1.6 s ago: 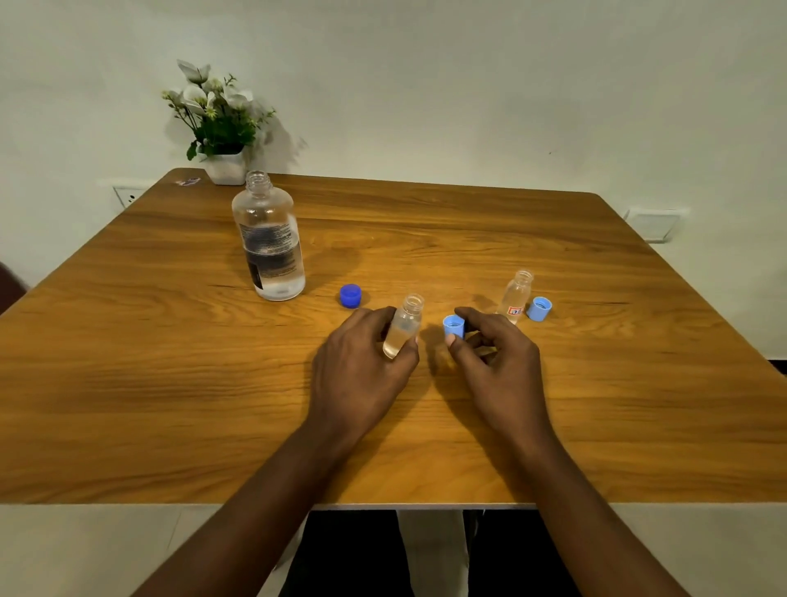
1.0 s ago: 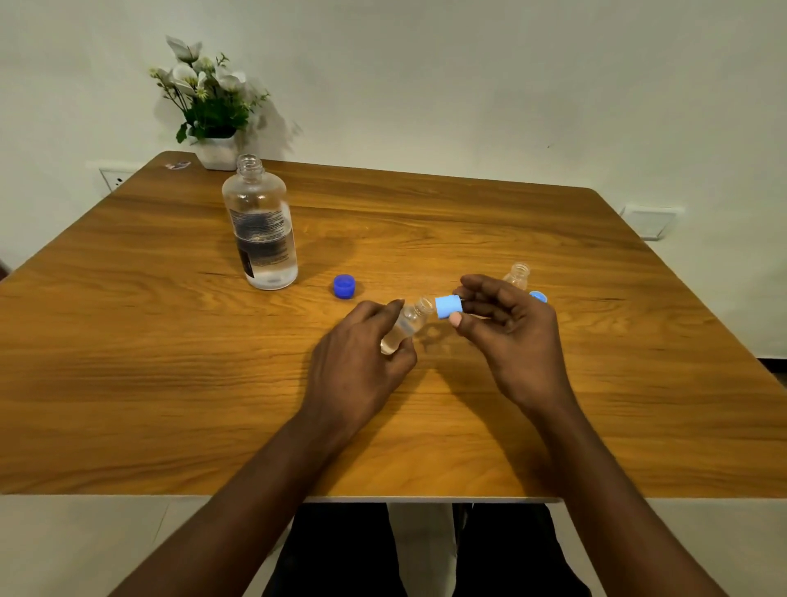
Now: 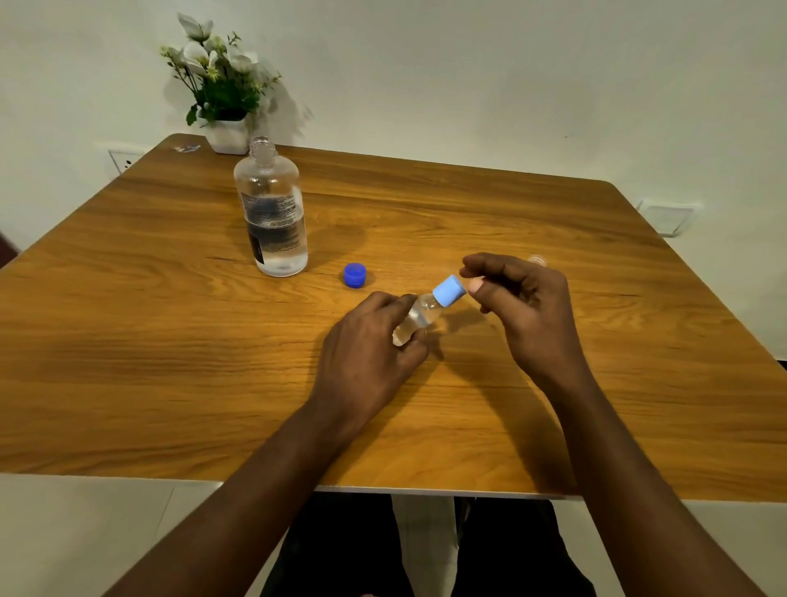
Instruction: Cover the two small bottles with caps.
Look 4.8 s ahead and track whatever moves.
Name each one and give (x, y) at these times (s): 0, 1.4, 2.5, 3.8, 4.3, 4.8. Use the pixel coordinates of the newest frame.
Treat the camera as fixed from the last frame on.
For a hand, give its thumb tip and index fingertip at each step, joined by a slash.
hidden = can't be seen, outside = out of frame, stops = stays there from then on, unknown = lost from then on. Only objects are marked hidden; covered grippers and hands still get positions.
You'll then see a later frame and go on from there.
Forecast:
small clear bottle: (418, 316) (418, 319) (416, 320) (427, 288) (435, 257) (433, 263)
light blue cap: (448, 291) (446, 294) (446, 295) (436, 258) (440, 229) (440, 232)
left hand: (428, 329)/(426, 295) (428, 331)/(425, 303) (424, 332)/(429, 298) (406, 318)/(407, 277) (409, 291)/(422, 278) (431, 292)/(417, 267)
right hand: (470, 280)/(460, 262) (460, 293)/(453, 270) (448, 301)/(440, 269) (421, 295)/(423, 285) (429, 258)/(433, 258) (440, 294)/(450, 279)

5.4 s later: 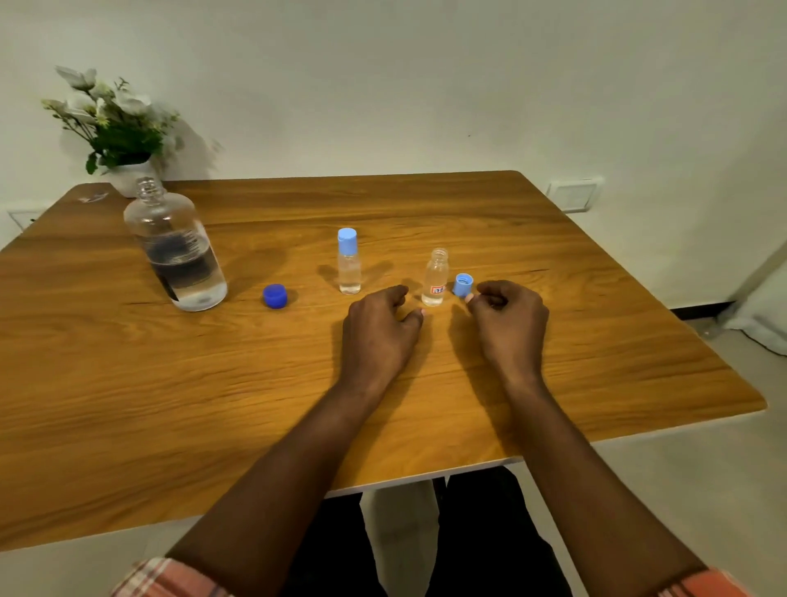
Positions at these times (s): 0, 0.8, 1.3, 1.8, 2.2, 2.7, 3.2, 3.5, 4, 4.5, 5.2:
small clear bottle with red label: (435, 277) (444, 275) (439, 275) (446, 281) (448, 282) (450, 283) (449, 283) (448, 284) (448, 284) (447, 284) (445, 290)
light blue cap: (462, 286) (466, 281) (471, 260) (468, 262) (468, 261) (469, 261) (470, 263) (469, 265) (470, 264) (469, 263) (460, 265)
left hand: (422, 307)/(404, 282) (450, 294)/(443, 292) (443, 292)/(433, 253) (446, 299)/(433, 255) (452, 300)/(444, 278) (452, 301)/(446, 281) (452, 300)/(450, 280) (453, 300)/(450, 284) (453, 301)/(450, 280) (451, 301)/(449, 281) (458, 306)/(443, 290)
right hand: (474, 294)/(478, 282) (461, 285)/(468, 270) (466, 272)/(478, 236) (473, 265)/(472, 238) (476, 249)/(476, 246) (474, 259)/(477, 247) (482, 260)/(480, 239) (476, 256)/(476, 248) (481, 260)/(479, 239) (472, 269)/(473, 240) (457, 265)/(462, 254)

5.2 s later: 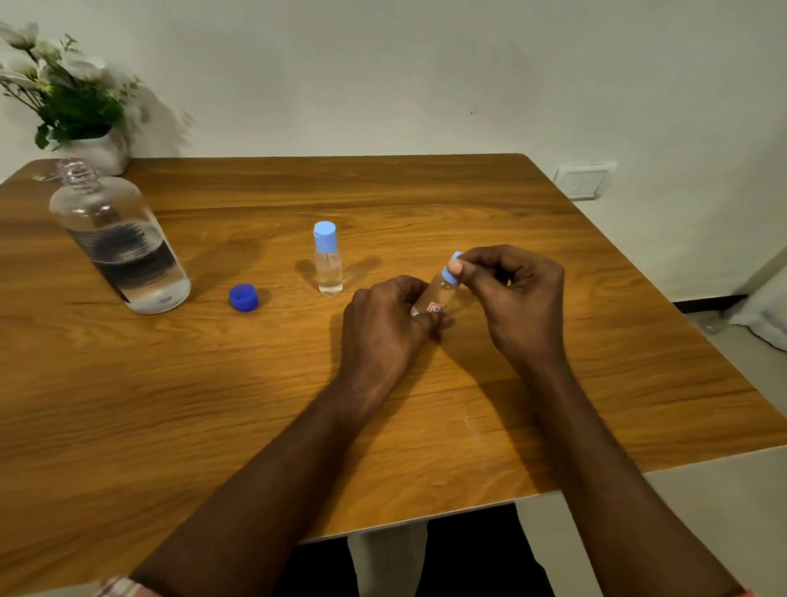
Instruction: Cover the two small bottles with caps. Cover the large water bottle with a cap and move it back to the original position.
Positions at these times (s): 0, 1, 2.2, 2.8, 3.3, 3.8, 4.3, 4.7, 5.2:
small clear bottle with red label: (434, 297) (437, 272) stops
light blue cap: (451, 270) (444, 240) stops
large clear water bottle: (122, 241) (122, 241) (122, 241) (122, 241) (120, 241) (141, 235) (142, 234) (140, 232) (135, 232)
dark blue cap: (243, 297) (243, 297) (243, 297) (239, 294) (181, 205) (73, 151) (69, 164) (57, 155) (53, 164)
left hand: (449, 312)/(433, 292) (436, 308)/(413, 271) (244, 319)/(245, 300) (210, 312)/(196, 287) (165, 302)/(117, 272) (173, 277)/(87, 245) (172, 275)/(120, 251) stops
right hand: (450, 267)/(455, 254) (427, 272)/(435, 259) (260, 309)/(264, 288) (229, 297)/(248, 289) (167, 220)/(166, 180) (86, 165)/(45, 131) (37, 166)/(74, 148) (44, 150)/(28, 128) (20, 161)/(76, 149)

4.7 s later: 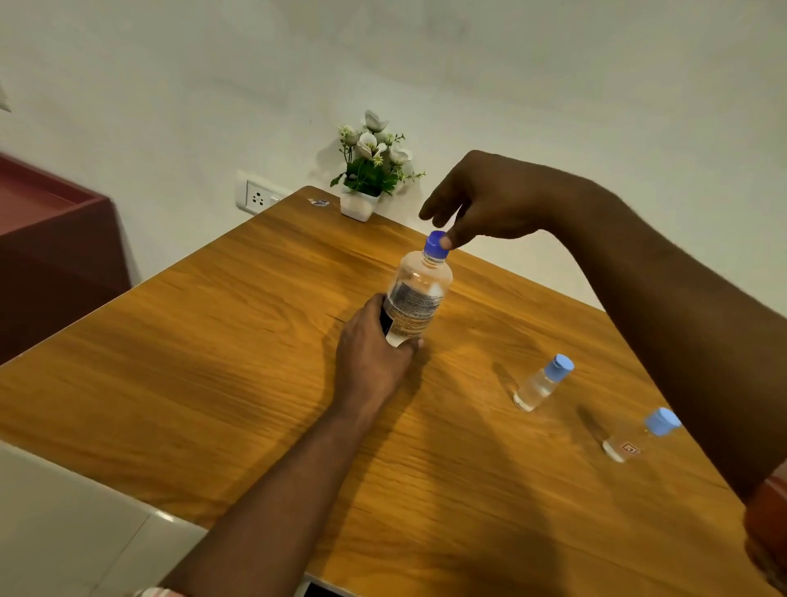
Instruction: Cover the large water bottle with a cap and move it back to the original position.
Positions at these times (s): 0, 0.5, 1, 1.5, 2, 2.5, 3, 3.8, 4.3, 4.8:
small clear bottle with red label: (628, 442) (628, 442) (628, 442) (628, 442) (628, 442) (628, 442) (628, 442) (637, 446) (699, 460) (708, 400)
light blue cap: (662, 422) (662, 422) (662, 422) (662, 422) (662, 422) (662, 422) (662, 422) (674, 428) (746, 445) (745, 385)
left hand: (425, 341)/(395, 301) (424, 339)/(397, 301) (425, 339)/(400, 302) (425, 341)/(399, 304) (426, 342)/(395, 296) (424, 376)/(399, 328) (568, 465)/(569, 437) (613, 458)/(605, 423) (651, 453)/(637, 418) (664, 391)/(652, 365)
right hand: (438, 241)/(421, 216) (416, 239)/(452, 246) (443, 250)/(428, 231) (416, 243)/(447, 248) (407, 211)/(449, 245) (472, 334)/(465, 334) (595, 459)/(589, 450) (623, 447)/(629, 446) (670, 456)/(681, 452) (685, 396)/(692, 396)

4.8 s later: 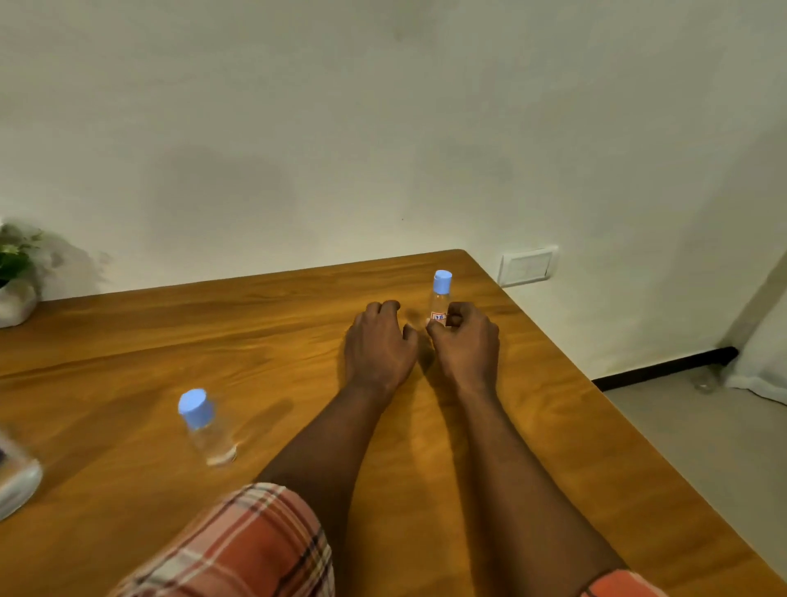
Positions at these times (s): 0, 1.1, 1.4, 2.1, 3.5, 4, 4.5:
small clear bottle: (211, 441) (211, 441) (211, 441) (211, 441) (380, 371) (411, 280) (402, 247)
light blue cap: (195, 407) (195, 407) (195, 407) (195, 407) (383, 346) (414, 257) (401, 230)
small clear bottle with red label: (438, 310) (425, 246) stops
light blue cap: (441, 282) (426, 228) stops
left hand: (407, 323)/(394, 300) (419, 258)/(402, 247) (416, 264)/(403, 253) (389, 358)/(389, 331) (343, 397)/(330, 364) (385, 297)/(373, 277) (391, 256)/(382, 249)
right hand: (428, 315)/(440, 308) (422, 254)/(429, 253) (423, 263)/(434, 262) (402, 355)/(412, 337) (359, 384)/(379, 368) (397, 285)/(410, 280) (405, 248)/(411, 252)

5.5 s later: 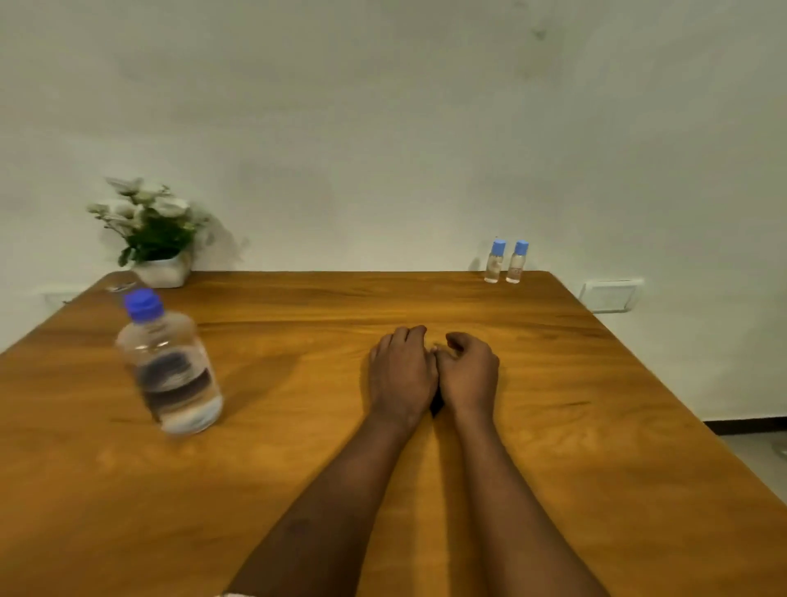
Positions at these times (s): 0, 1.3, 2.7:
large clear water bottle: (171, 370) (190, 352) (223, 245)
dark blue cap: (144, 305) (157, 289) (210, 203)
left hand: (429, 343)/(421, 323) (152, 409)/(129, 388) (204, 277)/(196, 275)
right hand: (437, 347)/(449, 335) (148, 405)/(199, 354) (204, 274)/(234, 253)

